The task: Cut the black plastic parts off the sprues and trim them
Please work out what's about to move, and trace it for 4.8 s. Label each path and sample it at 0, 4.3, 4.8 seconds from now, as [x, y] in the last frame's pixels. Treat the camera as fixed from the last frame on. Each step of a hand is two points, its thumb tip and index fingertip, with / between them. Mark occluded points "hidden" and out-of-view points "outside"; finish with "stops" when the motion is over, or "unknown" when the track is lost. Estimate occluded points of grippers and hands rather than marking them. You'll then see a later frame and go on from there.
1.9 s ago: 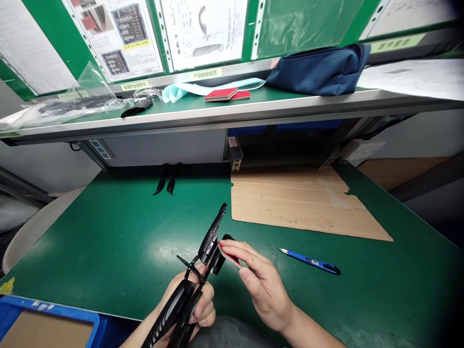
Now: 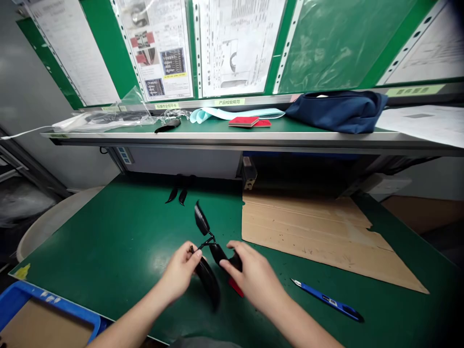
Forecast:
pair of black plastic parts: hidden [215, 298] [199, 301]
left hand: [202, 248]/[199, 258] [210, 286]/[227, 287] [192, 288]/[210, 268]
right hand: [227, 258]/[229, 247] [226, 287]/[220, 273] unknown

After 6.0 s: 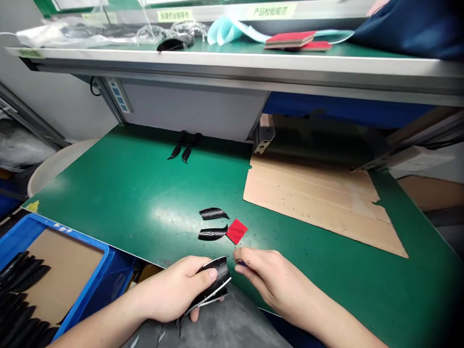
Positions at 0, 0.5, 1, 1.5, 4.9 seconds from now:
blue craft knife: [241, 261] [288, 251] [276, 253] [284, 255] hidden
pair of black plastic parts: [212, 282] [222, 284] [229, 281] [222, 274] hidden
left hand: [219, 266]/[226, 286] [231, 267]/[233, 291] [236, 268]/[228, 291] [226, 254]/[232, 257] [228, 235]/[223, 216]
right hand: [238, 265]/[239, 270] [233, 269]/[246, 268] [241, 277]/[250, 283] [232, 281]/[240, 264] outside

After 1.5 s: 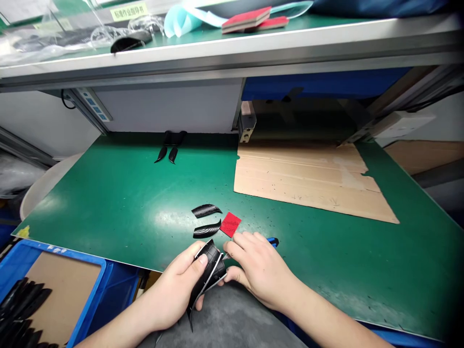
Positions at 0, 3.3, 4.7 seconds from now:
blue craft knife: [270, 243] hidden [353, 287]
curved black plastic part: [207, 230] [209, 224] [223, 246]
left hand: [208, 252]/[218, 253] [221, 230]/[215, 211] [248, 264]/[232, 234]
right hand: [220, 277]/[230, 258] outside [284, 302]/[279, 269]

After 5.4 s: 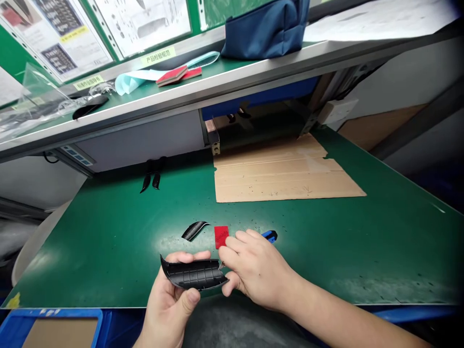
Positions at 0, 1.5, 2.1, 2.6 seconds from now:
blue craft knife: [267, 237] [228, 256] [230, 254] [269, 248]
curved black plastic part: [194, 274] [194, 225] [186, 259] [183, 274]
curved black plastic part: [195, 230] [202, 228] [199, 247] [201, 264]
left hand: [196, 285]/[188, 258] [201, 228]/[199, 229] [196, 252]/[194, 235] [197, 275]/[191, 248]
right hand: [216, 292]/[233, 266] [214, 257]/[222, 256] [220, 270]/[216, 249] [220, 280]/[232, 268]

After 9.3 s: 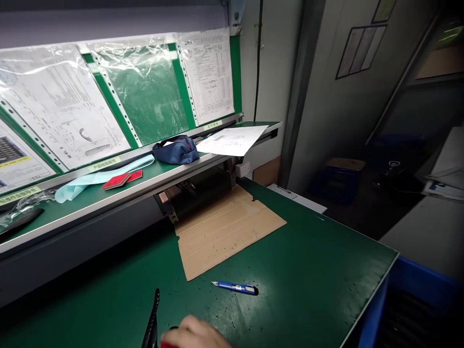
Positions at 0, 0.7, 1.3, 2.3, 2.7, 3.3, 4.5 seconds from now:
red sanding pad: hidden [192, 305] outside [200, 329] [203, 340] hidden [203, 330]

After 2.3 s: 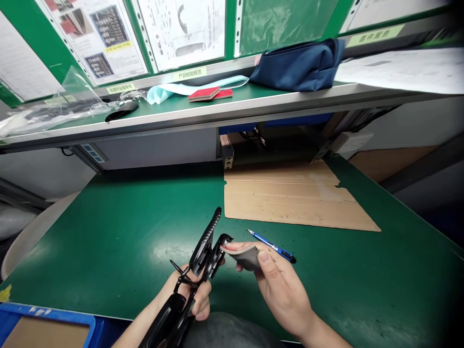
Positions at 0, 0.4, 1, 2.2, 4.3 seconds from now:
black plastic sprue with parts: [190, 282] [189, 292] [205, 283] [170, 247] hidden
curved black plastic part: hidden hidden [218, 265] [195, 268] hidden
left hand: [201, 262]/[210, 281] [199, 264]/[210, 256] [212, 265]/[204, 268] [158, 242]/[155, 254] [194, 258]/[210, 259]
right hand: [254, 255]/[232, 251] [252, 269]/[239, 259] [225, 272]/[212, 256] [200, 282]/[194, 259] [218, 253]/[215, 238]

